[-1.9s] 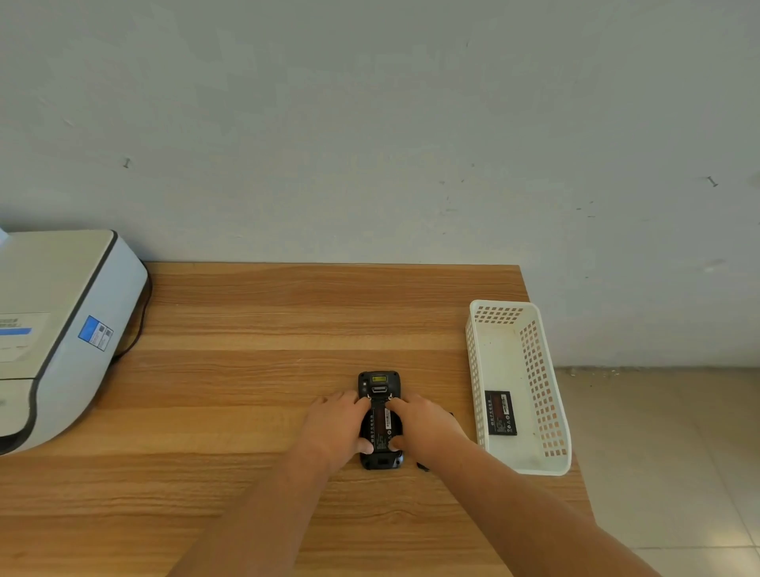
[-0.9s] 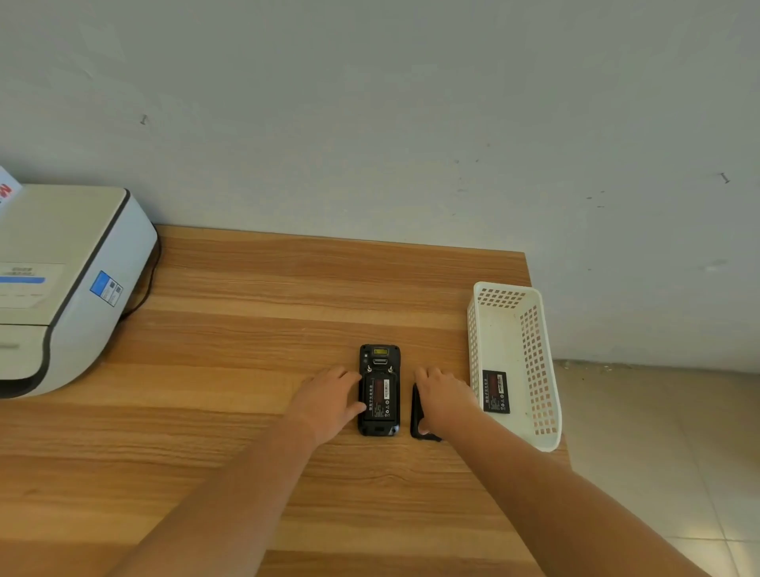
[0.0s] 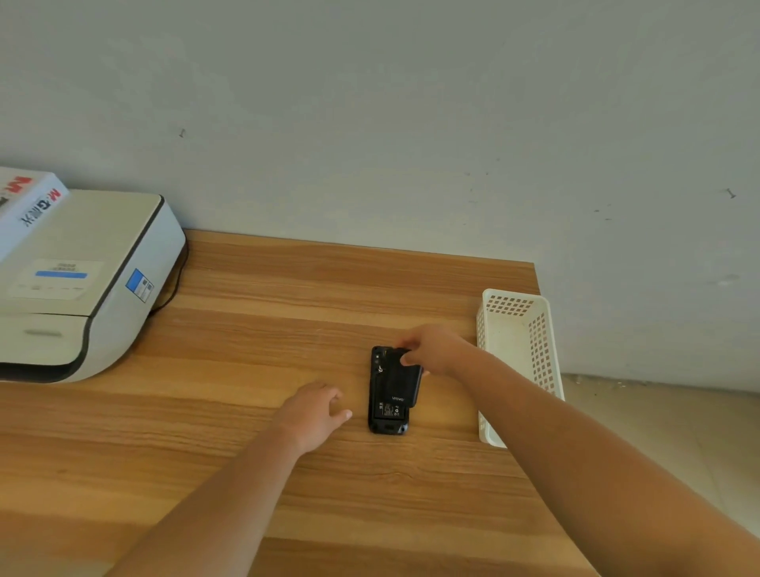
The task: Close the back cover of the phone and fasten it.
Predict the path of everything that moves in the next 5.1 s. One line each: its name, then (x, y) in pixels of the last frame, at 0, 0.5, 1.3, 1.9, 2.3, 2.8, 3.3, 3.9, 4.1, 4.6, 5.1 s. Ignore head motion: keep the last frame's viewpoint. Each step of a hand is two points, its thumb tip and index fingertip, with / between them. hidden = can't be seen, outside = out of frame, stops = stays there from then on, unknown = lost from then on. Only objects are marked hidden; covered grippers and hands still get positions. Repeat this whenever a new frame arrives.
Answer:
black phone back cover: (401, 378) (391, 391) stops
left hand: (351, 408)/(344, 393) (338, 416)/(332, 407) (340, 415)/(333, 406) (356, 411)/(350, 398) (369, 404)/(365, 374) (388, 403)/(383, 369) (393, 420)/(393, 379) (388, 419)/(385, 383) (385, 430)/(379, 387) (382, 376)/(382, 355) (387, 377)/(389, 360)
right hand: (403, 360)/(395, 346) (392, 373)/(384, 359) (391, 377)/(379, 362) (389, 377)/(382, 358) (400, 387)/(401, 357) (403, 400)/(403, 370) (401, 407)/(396, 375) (400, 408)/(397, 380) (403, 413)/(401, 387) (395, 379)/(396, 363) (396, 382)/(394, 364)

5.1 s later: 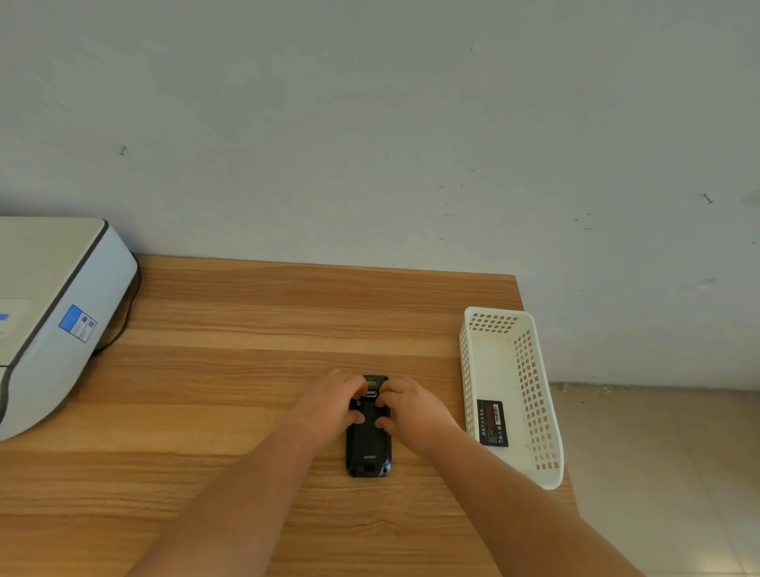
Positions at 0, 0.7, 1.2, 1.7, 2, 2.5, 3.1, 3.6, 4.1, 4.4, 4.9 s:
left hand: (366, 411)/(367, 391) (361, 412)/(365, 393) (359, 412)/(361, 397) (357, 416)/(363, 390) (357, 413)/(361, 390) (358, 413)/(358, 395) (362, 413)/(353, 400) stops

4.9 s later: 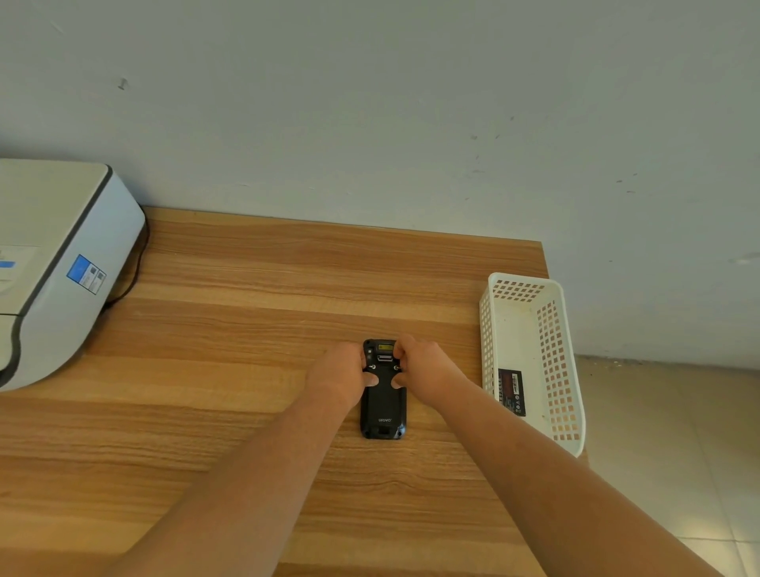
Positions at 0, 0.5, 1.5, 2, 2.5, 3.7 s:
left hand: (375, 376)/(366, 366) (374, 378)/(358, 363) (376, 383)/(364, 365) (377, 401)/(362, 364) (380, 416)/(362, 380) (380, 393)/(359, 418)
right hand: (395, 380)/(395, 358) (390, 375)/(407, 367) (393, 384)/(407, 374) (393, 405)/(404, 386) (391, 413)/(407, 388) (399, 394)/(417, 382)

